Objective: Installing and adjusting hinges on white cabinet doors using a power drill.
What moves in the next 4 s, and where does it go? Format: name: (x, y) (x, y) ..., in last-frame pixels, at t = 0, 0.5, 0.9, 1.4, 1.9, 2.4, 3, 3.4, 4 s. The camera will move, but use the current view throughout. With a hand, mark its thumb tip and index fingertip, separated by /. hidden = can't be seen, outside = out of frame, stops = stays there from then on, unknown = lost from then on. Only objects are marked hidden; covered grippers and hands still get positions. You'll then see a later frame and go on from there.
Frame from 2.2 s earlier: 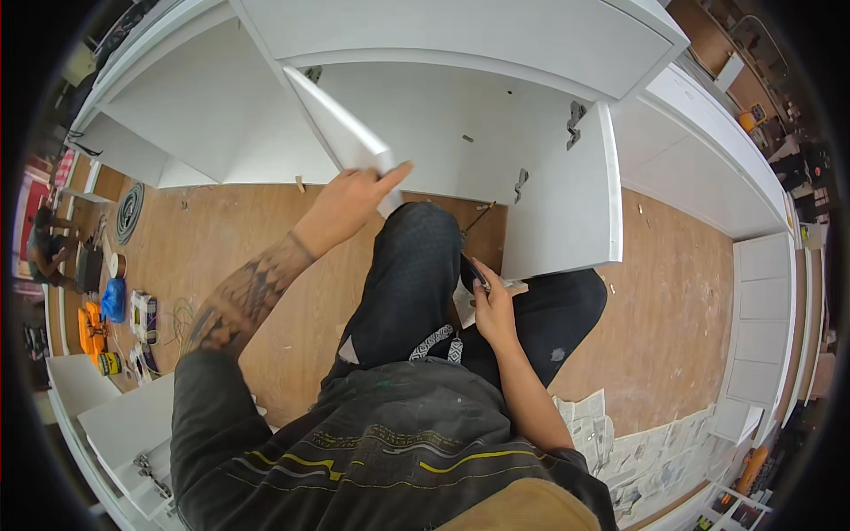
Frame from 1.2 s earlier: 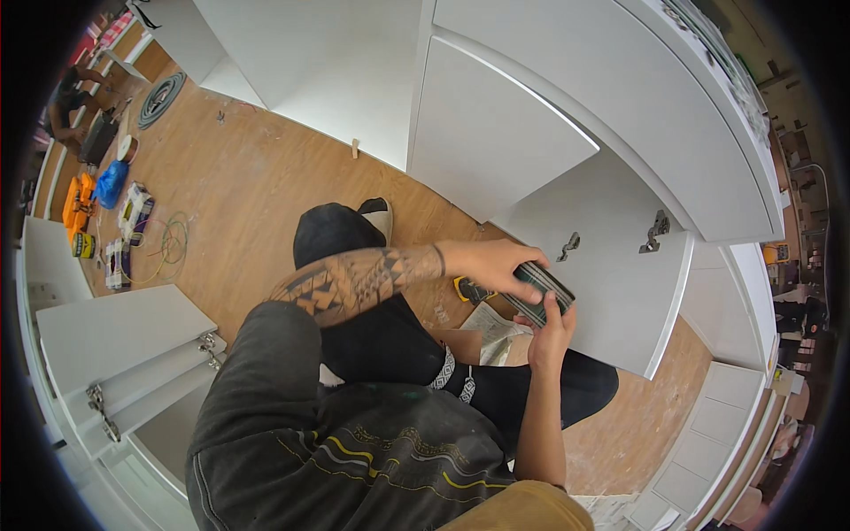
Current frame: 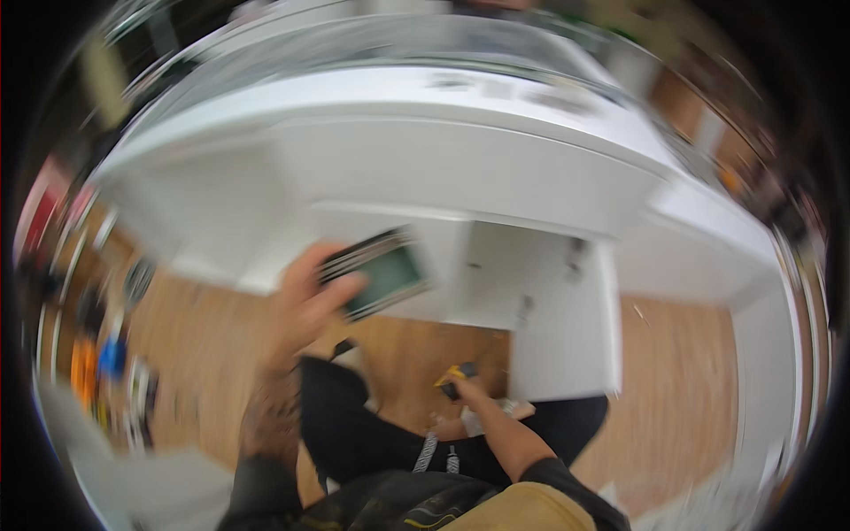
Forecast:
yellow and black cordless drill: (456, 380) (451, 376) (455, 382) (472, 381) (484, 394) (490, 385) (490, 380) (490, 385) (487, 400)
small green striped box: (376, 273) (344, 324) (401, 382) (444, 397) (473, 380) (442, 361) (434, 310) (391, 384) (395, 352)
left hand: (354, 283)/(350, 257) (321, 304)/(338, 294) (436, 337)/(439, 350) (480, 351)/(479, 369) (476, 332)/(487, 352) (457, 316)/(459, 312) (499, 233)/(498, 221) (424, 347)/(417, 337) (416, 296)/(418, 283)
right hand: (444, 374)/(451, 375) (435, 374)/(454, 371) (451, 372)/(458, 370) (470, 392)/(486, 379) (479, 393)/(491, 377) (482, 378)/(488, 372) (477, 369)/(481, 368) (482, 371)/(491, 361) (484, 391)/(483, 378)

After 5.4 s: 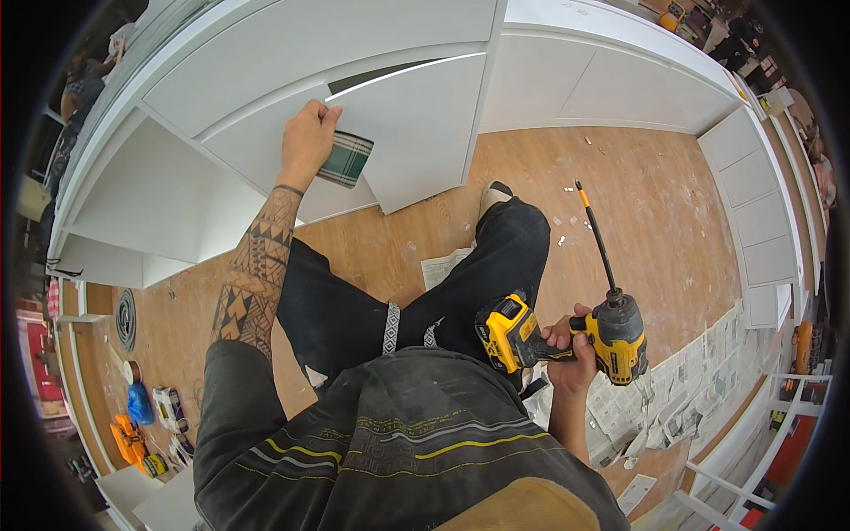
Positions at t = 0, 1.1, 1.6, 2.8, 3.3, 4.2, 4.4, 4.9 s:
yellow and black cordless drill: (564, 339) (571, 334) (564, 330) (375, 250) (354, 261) (365, 256) (360, 253) (404, 254)
small green striped box: (343, 158) (373, 184) (417, 289) hidden (378, 265) stops
left hand: (337, 107)/(325, 119) (371, 138)/(363, 151) (430, 257)/(424, 258) (389, 242)/(399, 238) (368, 246)/(368, 246) (383, 244)/(382, 250) (376, 245)/(375, 252) (387, 258)/(398, 249)
right hand: (580, 337)/(575, 306) (586, 327)/(581, 295) (573, 330)/(567, 291) (379, 255)/(381, 245) (386, 193)/(394, 168) (349, 93)/(357, 67) (358, 126)/(367, 102) (398, 231)/(396, 234)

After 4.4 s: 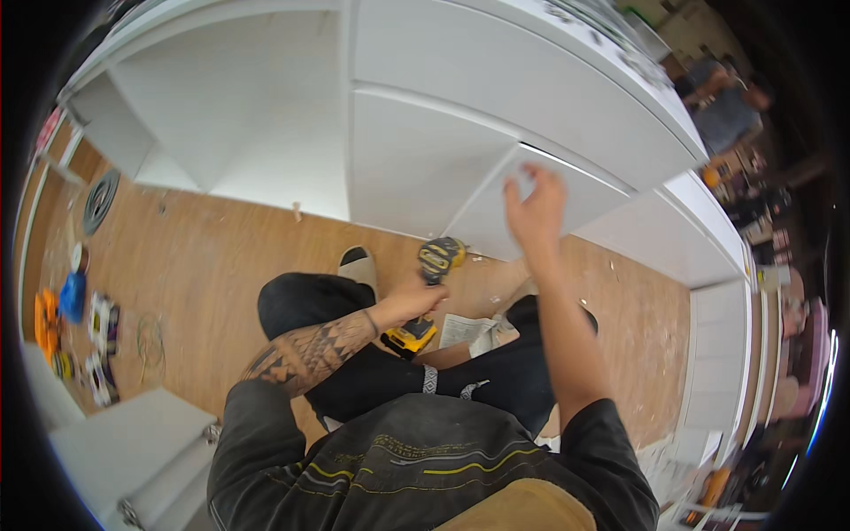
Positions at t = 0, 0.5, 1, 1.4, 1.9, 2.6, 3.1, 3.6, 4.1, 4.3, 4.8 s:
white cabinet door: (418, 162) (418, 162) (418, 162) (418, 162) (405, 173) (375, 216) (354, 211) (351, 201) stops
white cabinet door: (542, 206) (542, 206) (542, 206) (542, 206) (542, 206) (542, 206) (542, 206) (542, 206) (538, 228) (561, 243) (573, 248)
yellow and black cordless drill: (426, 292) (468, 312) (484, 322) (489, 323) (502, 332) (503, 278) (441, 235) (434, 254) (429, 279) (423, 280) (470, 238)
left hand: (447, 293)/(440, 297) (455, 310)/(464, 305) (456, 137)/(475, 102) (456, 154)/(483, 116) (474, 156)/(481, 124) (412, 228)/(412, 222) (342, 241)/(337, 242) (438, 166)/(425, 152) (508, 222)/(487, 212) (544, 278)/(528, 262) (601, 324)/(586, 308)
right hand: (508, 190)/(524, 174) (476, 292)/(467, 291) (493, 305)/(489, 303) (497, 309)/(493, 303) (513, 318)/(509, 307) (498, 262)/(488, 255) (427, 220)/(424, 215) (419, 241)/(418, 239) (414, 256)/(412, 256) (422, 266)/(418, 261) (465, 223)/(455, 220)

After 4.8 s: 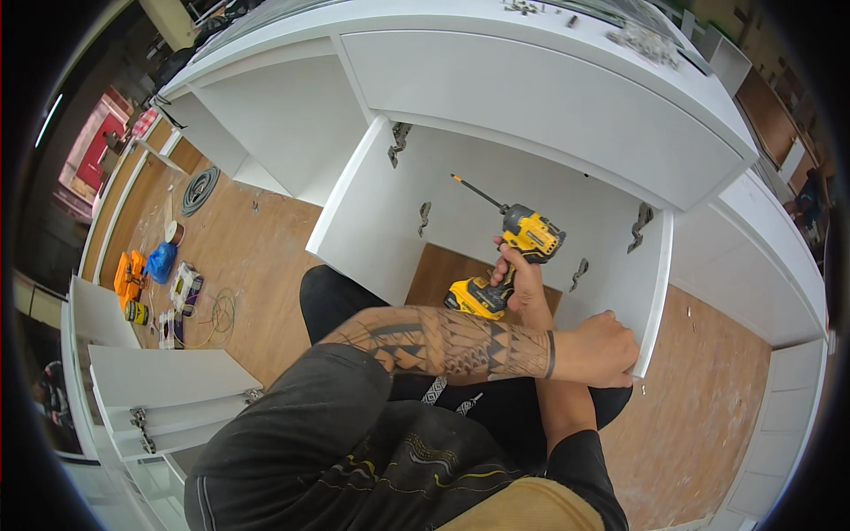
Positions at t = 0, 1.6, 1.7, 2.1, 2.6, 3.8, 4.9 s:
white cabinet door: (375, 219) (375, 219) (375, 219) (375, 219) (375, 219) (375, 219) (471, 220)
white cabinet door: (622, 285) (630, 305) stops
yellow and black cordless drill: (509, 263) hidden (491, 215) (492, 215) (492, 215) (507, 259) (514, 411)
left hand: (625, 380)/(612, 357) outside outside outside outside outside (482, 156)/(471, 132)

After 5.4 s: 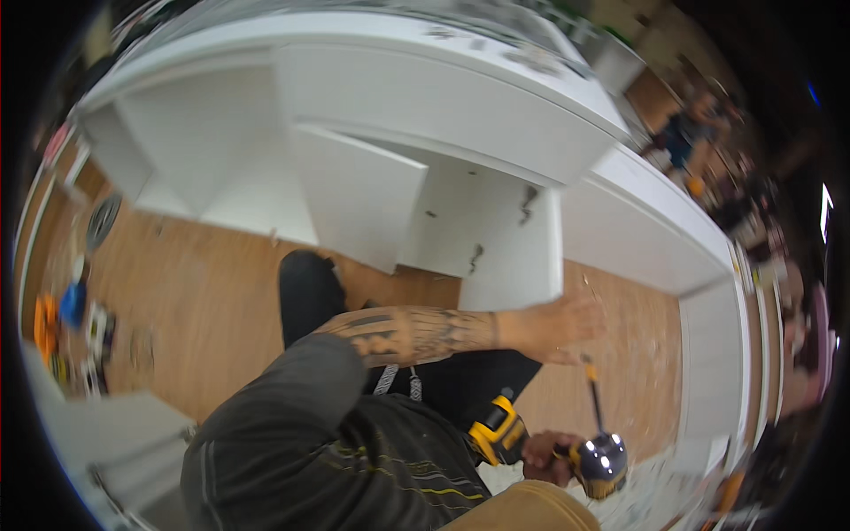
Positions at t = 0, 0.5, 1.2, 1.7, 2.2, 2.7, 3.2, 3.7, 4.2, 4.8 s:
white cabinet door: (518, 259) (502, 235) (470, 218) (477, 214) (477, 214) (477, 214) (471, 216) (471, 222) (504, 263) (512, 275)
yellow and black cordless drill: (555, 451) (549, 436) (517, 416) (509, 413) (476, 339) (331, 309) (320, 288) (322, 284) (417, 248) (443, 237)
left hand: (576, 352)/(603, 329) (486, 282)/(486, 277) (447, 209)/(447, 206) (448, 202)/(448, 199) (438, 343)/(451, 299) (314, 277)/(341, 270) (321, 265)/(331, 258) (321, 256)/(335, 254) (436, 236)/(441, 236) (454, 217)/(462, 223)
right hand: (555, 466)/(558, 437) (561, 441)/(558, 418) (525, 415)/(519, 396) (513, 410)/(505, 390) (458, 346)/(464, 324) (431, 219)/(438, 193) (444, 184)/(449, 158) (436, 189)/(447, 179) (521, 290)/(516, 289) (560, 307)/(539, 297)

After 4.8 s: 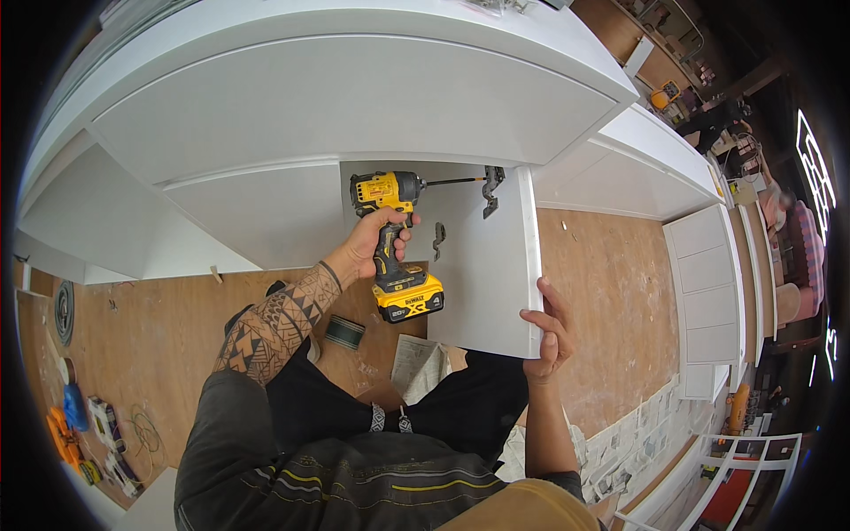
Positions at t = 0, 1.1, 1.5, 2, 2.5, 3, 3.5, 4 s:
white cabinet door: (266, 219) (266, 219) (266, 219) (291, 229) (232, 288) (218, 289) stops
yellow and black cordless drill: (393, 244) (382, 256) (355, 311) (193, 424) (185, 458) (205, 500) (209, 510) (210, 511)
left hand: (402, 217)/(415, 220) (397, 236)/(407, 239) (381, 298)/(380, 295) (173, 422)/(168, 381) (163, 473)/(149, 436) (194, 517)/(173, 474) (196, 525)/(172, 479) (193, 524)/(165, 477)
right hand: (552, 330)/(525, 313) (567, 330)/(546, 309) (469, 234)/(463, 224) (318, 197)/(336, 179) (246, 335)/(256, 311) (224, 341)/(231, 291) (195, 352)/(168, 302) (198, 310)/(178, 270)

